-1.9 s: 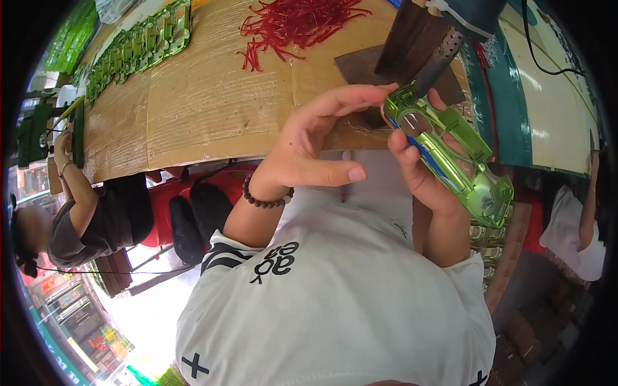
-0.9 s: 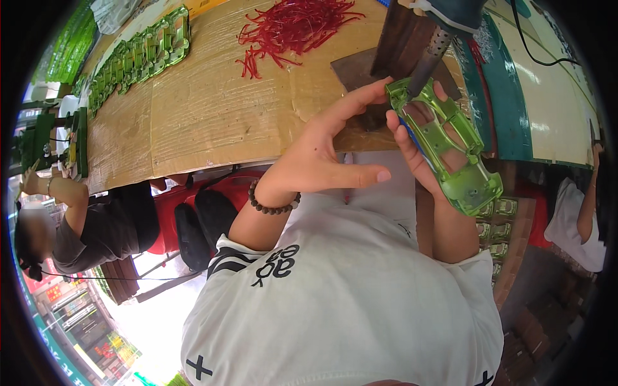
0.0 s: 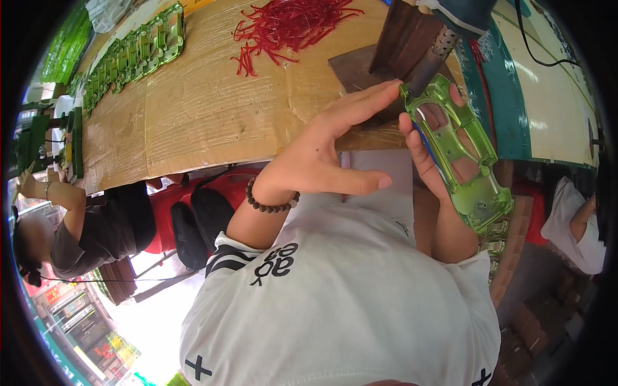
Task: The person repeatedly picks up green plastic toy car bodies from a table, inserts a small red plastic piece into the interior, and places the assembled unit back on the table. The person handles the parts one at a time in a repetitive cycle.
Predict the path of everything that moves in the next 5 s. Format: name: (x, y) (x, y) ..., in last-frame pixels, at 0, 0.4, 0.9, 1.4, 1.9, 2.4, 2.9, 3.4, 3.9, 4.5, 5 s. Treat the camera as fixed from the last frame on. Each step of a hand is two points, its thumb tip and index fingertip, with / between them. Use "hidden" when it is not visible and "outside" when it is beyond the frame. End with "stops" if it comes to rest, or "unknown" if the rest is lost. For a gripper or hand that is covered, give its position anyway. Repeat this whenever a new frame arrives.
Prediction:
green toy car body: (457, 152) (461, 156) (468, 158) (551, 106) stops
green toy car body: (171, 32) (171, 32) (171, 32) (171, 32) (182, 56) (166, 98) (156, 105) (229, 160) (264, 160) (283, 166) (282, 170)
small red plastic strip: hidden hidden hidden hidden hidden hidden hidden (232, 122) (281, 132) (303, 147) (298, 158)
left hand: (381, 184)/(396, 93) (381, 183)/(402, 95) (351, 133)/(355, 71) (193, 33)/(168, 24) (197, 68)/(183, 77) (190, 104)/(179, 121) (184, 108)/(175, 126) (253, 192)/(240, 190) (288, 199)/(273, 194) (305, 213)/(283, 200) (301, 211)/(287, 203)
right hand: (457, 89)/(418, 82) (465, 92)/(428, 87) (484, 109)/(439, 105) (557, 104)/(552, 99) (577, 129)/(579, 135) (246, 68)/(246, 69) (273, 51)/(270, 52) (261, 122)/(224, 123) (292, 145)/(281, 120) (305, 174)/(307, 141) (288, 186)/(297, 141)

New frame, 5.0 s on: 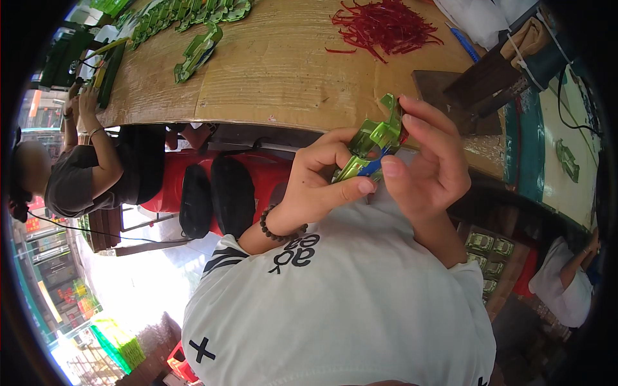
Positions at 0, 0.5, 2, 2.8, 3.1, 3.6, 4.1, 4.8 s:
green toy car body: (371, 143) (369, 142) (371, 143) (373, 158) (368, 144) (366, 147) (350, 216) (352, 217)
small red plastic strip: (403, 133) (399, 130) (399, 140) (412, 157) (397, 146) (403, 132) (400, 220) (403, 214)
left hand: (371, 188)/(356, 178) (368, 186)/(354, 181) (369, 193)/(356, 183) (371, 206)/(351, 186) (372, 198)/(354, 185) (364, 199)/(346, 181) (308, 175)/(371, 221) (317, 175)/(369, 217)
right hand: (381, 156)/(409, 119) (371, 155)/(408, 119) (363, 162)/(404, 124) (389, 188)/(412, 154) (365, 170)/(402, 129) (390, 166)/(410, 132) (394, 246)/(405, 216) (398, 253)/(404, 218)

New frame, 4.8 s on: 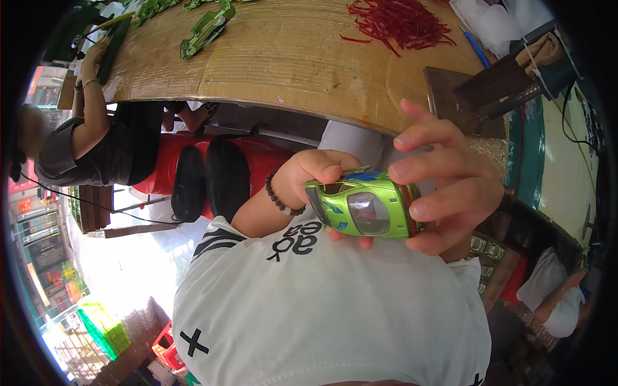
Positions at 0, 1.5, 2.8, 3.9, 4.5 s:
green toy car body: (363, 204) (479, 175) (508, 166) (498, 169) (501, 172)
left hand: (327, 159)/(376, 207) (400, 108)/(396, 76) (445, 149)/(469, 112) (438, 148)/(471, 110) (437, 149)/(475, 111)
right hand: (406, 244)/(418, 208) (475, 145)/(452, 128) (502, 147)/(476, 117) (505, 140)/(493, 123) (507, 143)/(493, 121)

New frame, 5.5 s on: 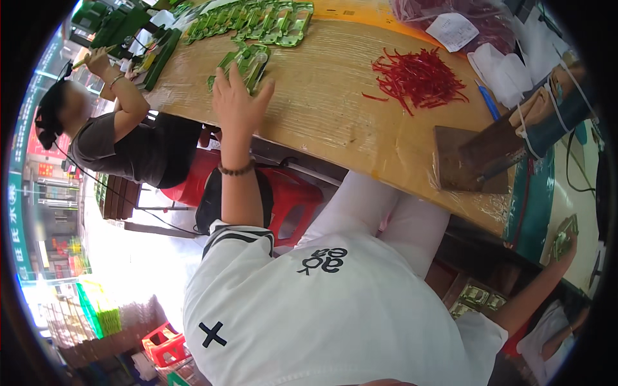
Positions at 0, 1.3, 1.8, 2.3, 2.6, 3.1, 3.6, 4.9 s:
green toy car body: (563, 238) (572, 219) stops
green toy car body: (254, 68) (286, 105) (337, 170) (363, 179) (369, 179) (372, 181) (351, 234) (456, 222)
small red plastic strip: (375, 97) hidden (385, 152) (392, 171) (399, 173) (401, 177) (390, 242) hidden
left hand: (275, 83)/(243, 62) (304, 121)/(275, 92) (330, 203)/(348, 153) (361, 212)/(367, 159) (365, 220)/(367, 156) (362, 217)/(375, 162) (336, 198)/(375, 252) (378, 218)/(399, 179)
right hand: (573, 236)/(571, 225) (376, 109)/(374, 102) (387, 155)/(379, 134) (394, 177)/(400, 159) (385, 188)/(405, 167) (388, 202)/(412, 172) (386, 263)/(395, 240) (463, 205)/(444, 184)

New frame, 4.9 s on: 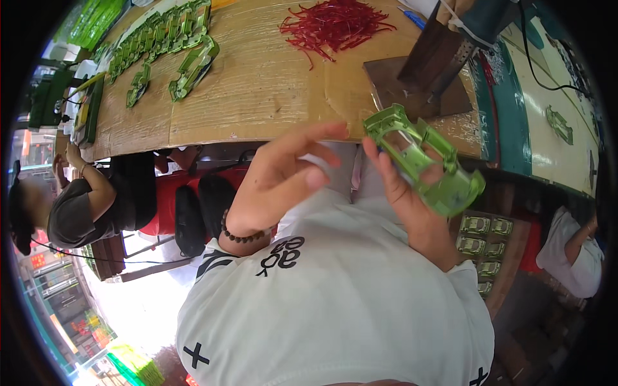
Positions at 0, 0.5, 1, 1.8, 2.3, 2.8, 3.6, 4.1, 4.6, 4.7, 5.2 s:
green toy car body: (424, 160) (453, 150) (461, 152) (459, 150) (463, 149) (467, 152) (466, 151) (558, 137) (559, 127) stops
green toy car body: (194, 68) (194, 68) (194, 68) (194, 68) (194, 68) (194, 68) (194, 68) (194, 68) (199, 100) (207, 110) (230, 120)
left hand: (323, 185)/(342, 133) (385, 116)/(407, 85) (381, 128)/(410, 89) (394, 132)/(415, 87) (378, 140)/(417, 85) (380, 141)/(422, 87) (383, 134)/(421, 84) (227, 69)/(204, 46) (217, 111)/(185, 96) (229, 119)/(194, 99) (254, 143)/(217, 104)
right hand: (427, 138)/(396, 122) (452, 122)/(422, 99) (456, 122)/(422, 97) (465, 126)/(435, 100) (466, 119)/(443, 96) (469, 121)/(447, 101) (478, 127)/(450, 104) (562, 137)/(558, 133) (587, 182)/(590, 193) (561, 230)/(564, 235) (315, 56)/(315, 57)

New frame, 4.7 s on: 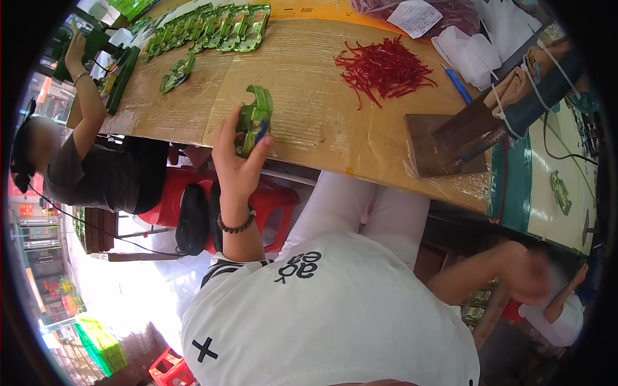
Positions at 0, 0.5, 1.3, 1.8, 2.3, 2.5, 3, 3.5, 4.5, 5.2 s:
green toy car body: (254, 121) (277, 140) (327, 165) (343, 179) (350, 205) (351, 208) (382, 200) (454, 213) (478, 205) (473, 206)
small red plastic strip: hidden hidden (359, 139) (367, 164) (379, 198) (378, 206) hidden hidden hidden hidden
left hand: (272, 135)/(242, 106) (297, 166)/(268, 119) (340, 202)/(338, 149) (350, 216)/(339, 154) (361, 237)/(348, 164) (360, 241)/(349, 168) (370, 245)/(368, 168) (403, 158)/(411, 135) (415, 202)/(443, 157) (421, 197)/(448, 148)
right hand: (545, 280)/(548, 285) (363, 95)/(362, 95) (361, 164)/(351, 148) (337, 193)/(367, 165) (340, 235)/(372, 221) (336, 245)/(372, 229) (379, 215)/(414, 178) (458, 192)/(436, 173) (475, 183)/(447, 159) (486, 183)/(466, 157)

